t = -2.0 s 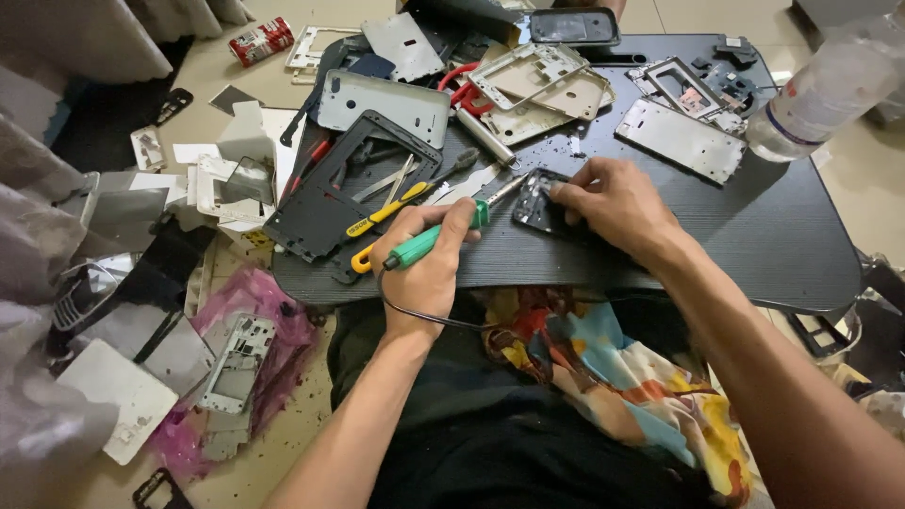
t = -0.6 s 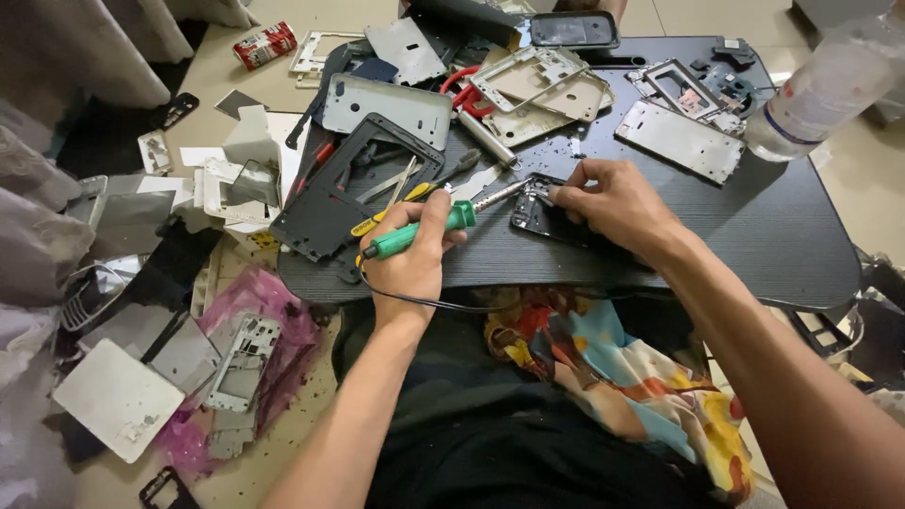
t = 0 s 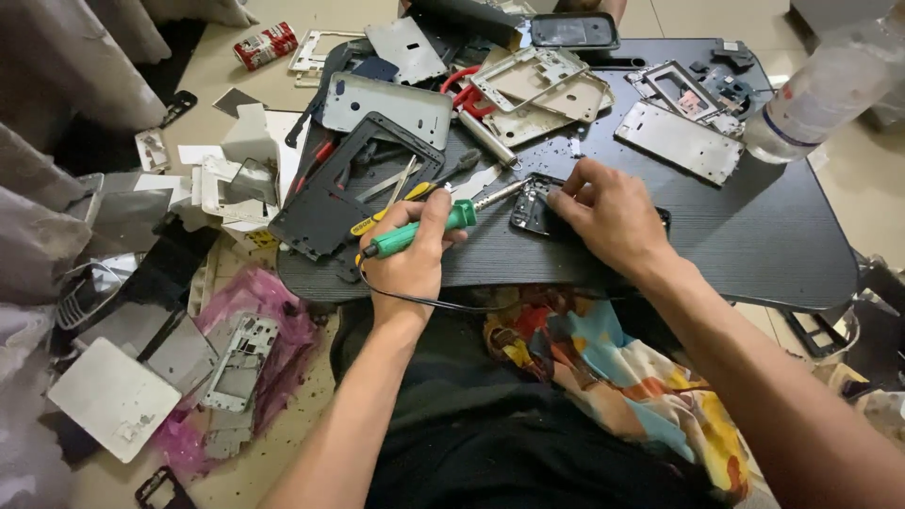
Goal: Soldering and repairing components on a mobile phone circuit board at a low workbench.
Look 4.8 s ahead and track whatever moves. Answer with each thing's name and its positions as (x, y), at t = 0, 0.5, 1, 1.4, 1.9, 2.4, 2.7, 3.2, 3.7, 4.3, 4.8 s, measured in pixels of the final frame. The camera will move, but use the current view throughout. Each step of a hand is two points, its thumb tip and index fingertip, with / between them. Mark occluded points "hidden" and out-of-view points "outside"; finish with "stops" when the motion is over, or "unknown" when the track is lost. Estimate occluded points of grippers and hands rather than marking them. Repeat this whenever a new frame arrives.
green-handled soldering iron: (444, 221) (442, 218) (441, 219) (443, 219) (443, 215) (442, 214) (434, 219) (478, 234) (492, 253) (495, 251) (486, 245)
black opened phone chassis: (568, 221) (568, 221) (568, 221) (568, 221) (560, 213) (559, 211) (565, 208) (579, 197) stops
curved metal tweezers: hidden hidden hidden hidden hidden hidden (613, 179) (643, 168) (626, 175) stops
left hand: (446, 193)/(448, 214) (444, 193)/(448, 211) (444, 193)/(448, 213) (444, 193)/(450, 213) (446, 190)/(448, 210) (444, 190)/(448, 208) (438, 194)/(436, 209) (505, 231)/(498, 232) (511, 255)/(504, 252) (517, 253)/(507, 256) (508, 243)/(494, 254)
right hand: (558, 200)/(563, 199) (556, 197)/(563, 197) (554, 198)/(556, 198) (556, 198)/(562, 198) (535, 200)/(536, 201) (553, 180)/(574, 180) (572, 217)/(630, 201) (590, 204)/(650, 187) (588, 206)/(637, 187) stops

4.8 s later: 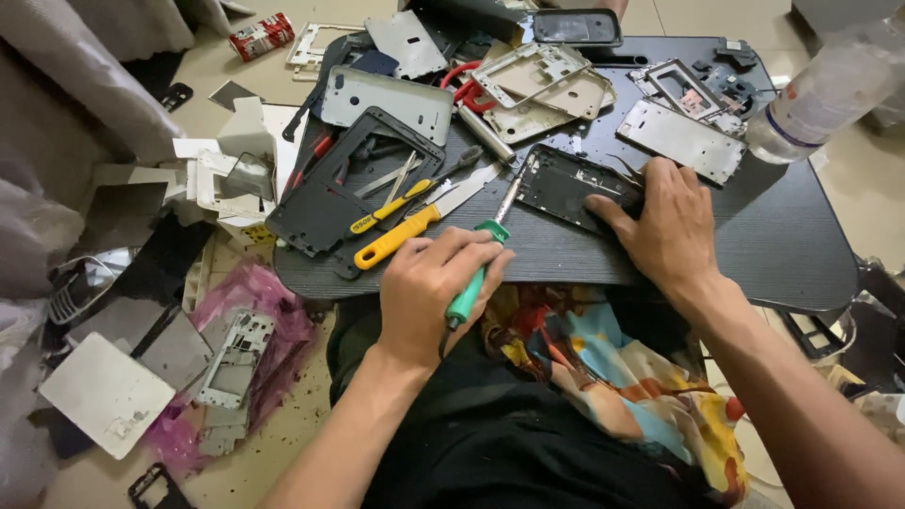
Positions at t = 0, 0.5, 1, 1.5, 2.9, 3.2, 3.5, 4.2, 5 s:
green-handled soldering iron: (486, 243) (459, 221) (500, 238) stops
curved metal tweezers: (629, 171) (637, 167) (636, 170) (637, 168) (636, 165) (637, 166) (616, 182) (610, 185) (609, 188)
left hand: (509, 242)/(495, 252) (482, 218)/(479, 219) (521, 231)/(503, 235) (522, 230)/(511, 232) (524, 228)/(512, 239) (521, 233)/(512, 238) stops
right hand: (592, 202)/(638, 188) (597, 202)/(647, 186) (597, 200)/(645, 188) (598, 202)/(647, 186) (596, 199)/(647, 185) (595, 201)/(643, 176) (596, 197)/(613, 168) stops

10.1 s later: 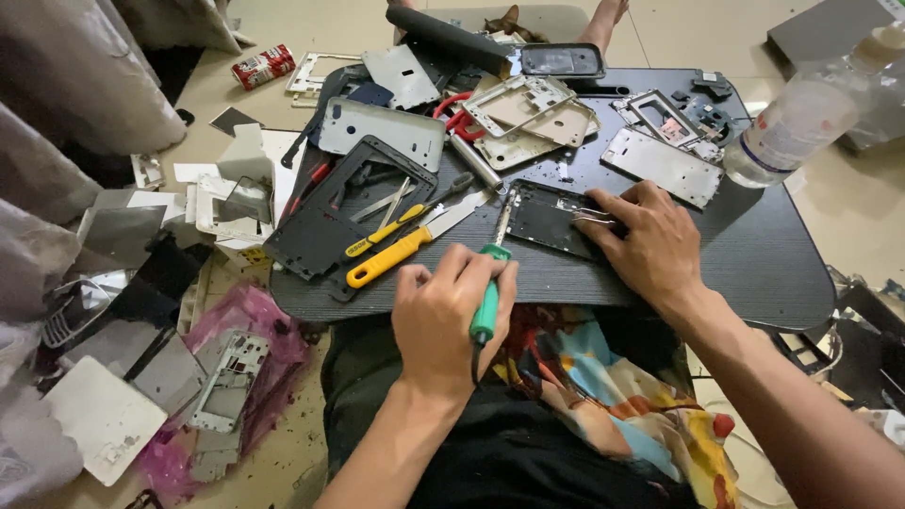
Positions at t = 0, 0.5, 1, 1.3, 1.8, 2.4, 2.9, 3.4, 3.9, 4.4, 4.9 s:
green-handled soldering iron: (493, 260) (491, 265) (489, 263) (487, 271) (488, 271) (485, 272) (483, 280) (482, 277) (480, 258) (482, 267) (478, 270)
curved metal tweezers: (594, 216) (594, 215) (551, 237) stops
left hand: (507, 265)/(499, 271) (507, 267)/(499, 275) (507, 266)/(499, 270) (503, 271)/(495, 278) (509, 271)/(498, 279) (503, 279)/(496, 284) (501, 281)/(491, 290) (499, 278)/(491, 283) (493, 252)/(486, 262) (498, 267)/(491, 275) (496, 271)/(488, 275)
right hand: (582, 224)/(589, 192) (587, 221)/(596, 199) (524, 254)/(562, 192) (529, 247)/(560, 195) stops

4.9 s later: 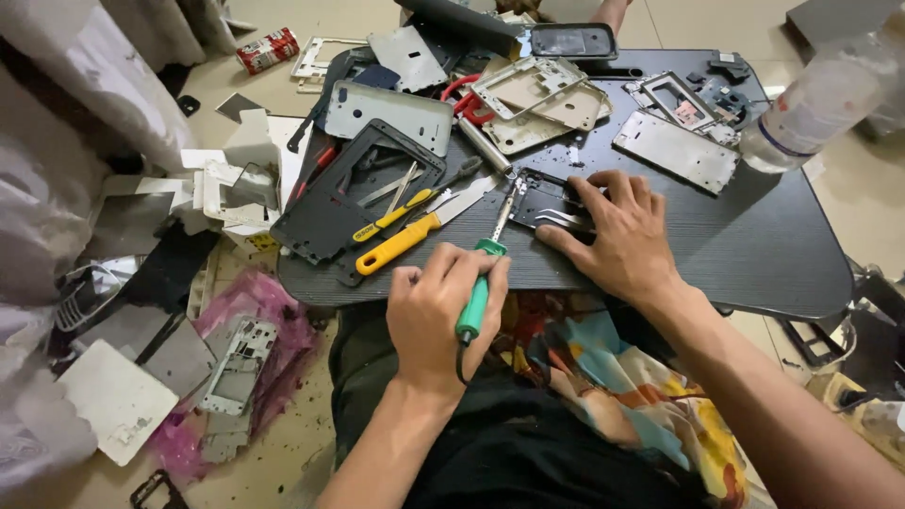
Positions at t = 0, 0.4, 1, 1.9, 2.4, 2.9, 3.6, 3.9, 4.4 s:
green-handled soldering iron: (486, 257) (485, 252) (479, 246) (494, 246) (471, 237) (490, 244) (508, 243) (501, 167) (594, 158)
black opened phone chassis: (571, 209) (571, 207) (572, 209) (571, 210) (570, 203) (577, 206) (614, 217) (629, 219) (694, 226)
curved metal tweezers: (563, 219) (562, 217) (560, 216) (560, 217) (558, 212) (567, 216) (618, 214) (662, 222) (739, 234)
left hand: (505, 259)/(497, 262) (501, 250)/(495, 259) (490, 241)/(483, 255) (512, 246)/(505, 252) (484, 225)/(478, 243) (507, 248)/(499, 251) (524, 268)/(519, 253) (493, 167)/(484, 157) (579, 175)/(569, 194)
right hand: (539, 229)/(572, 182) (541, 229)/(571, 181) (542, 229)/(571, 182) (539, 229)/(572, 182) (543, 226)/(573, 180) (550, 230)/(580, 179) (638, 226)/(648, 218) (684, 201)/(689, 210) (675, 257)/(736, 219)

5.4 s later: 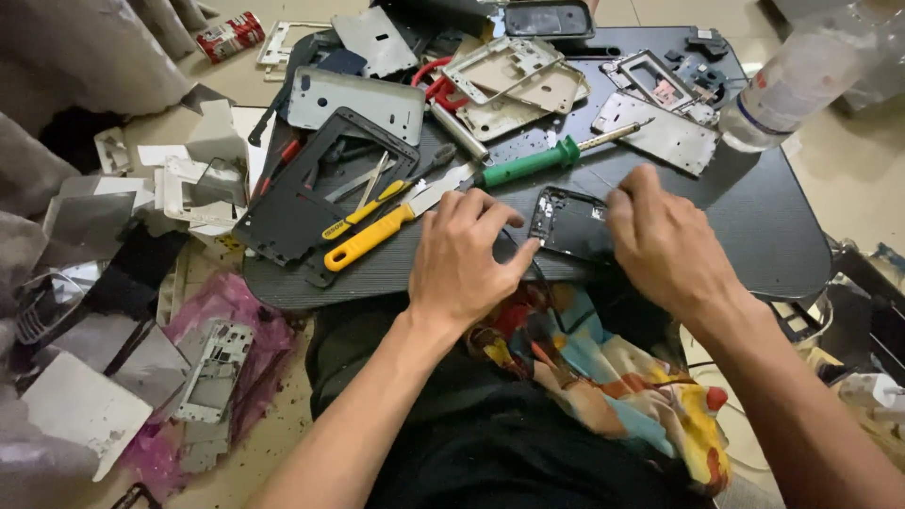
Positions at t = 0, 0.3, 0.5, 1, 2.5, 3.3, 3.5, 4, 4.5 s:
curved metal tweezers: (602, 211) (571, 207) (569, 206) (563, 209) (562, 203) (557, 203) (560, 195) (558, 209) (561, 200)
left hand: (531, 242)/(514, 223) (535, 241)/(529, 231) (530, 243)/(532, 236) (531, 244)/(535, 239) (537, 245)/(516, 221) (527, 240)/(518, 242) stops
right hand: (616, 198)/(628, 203) (583, 201)/(588, 210) (584, 211)/(589, 208) (576, 212)/(582, 214) (574, 200)/(592, 212) (569, 199)/(578, 221) (575, 190)/(587, 207) (570, 205)/(590, 211) (579, 195)/(593, 209)

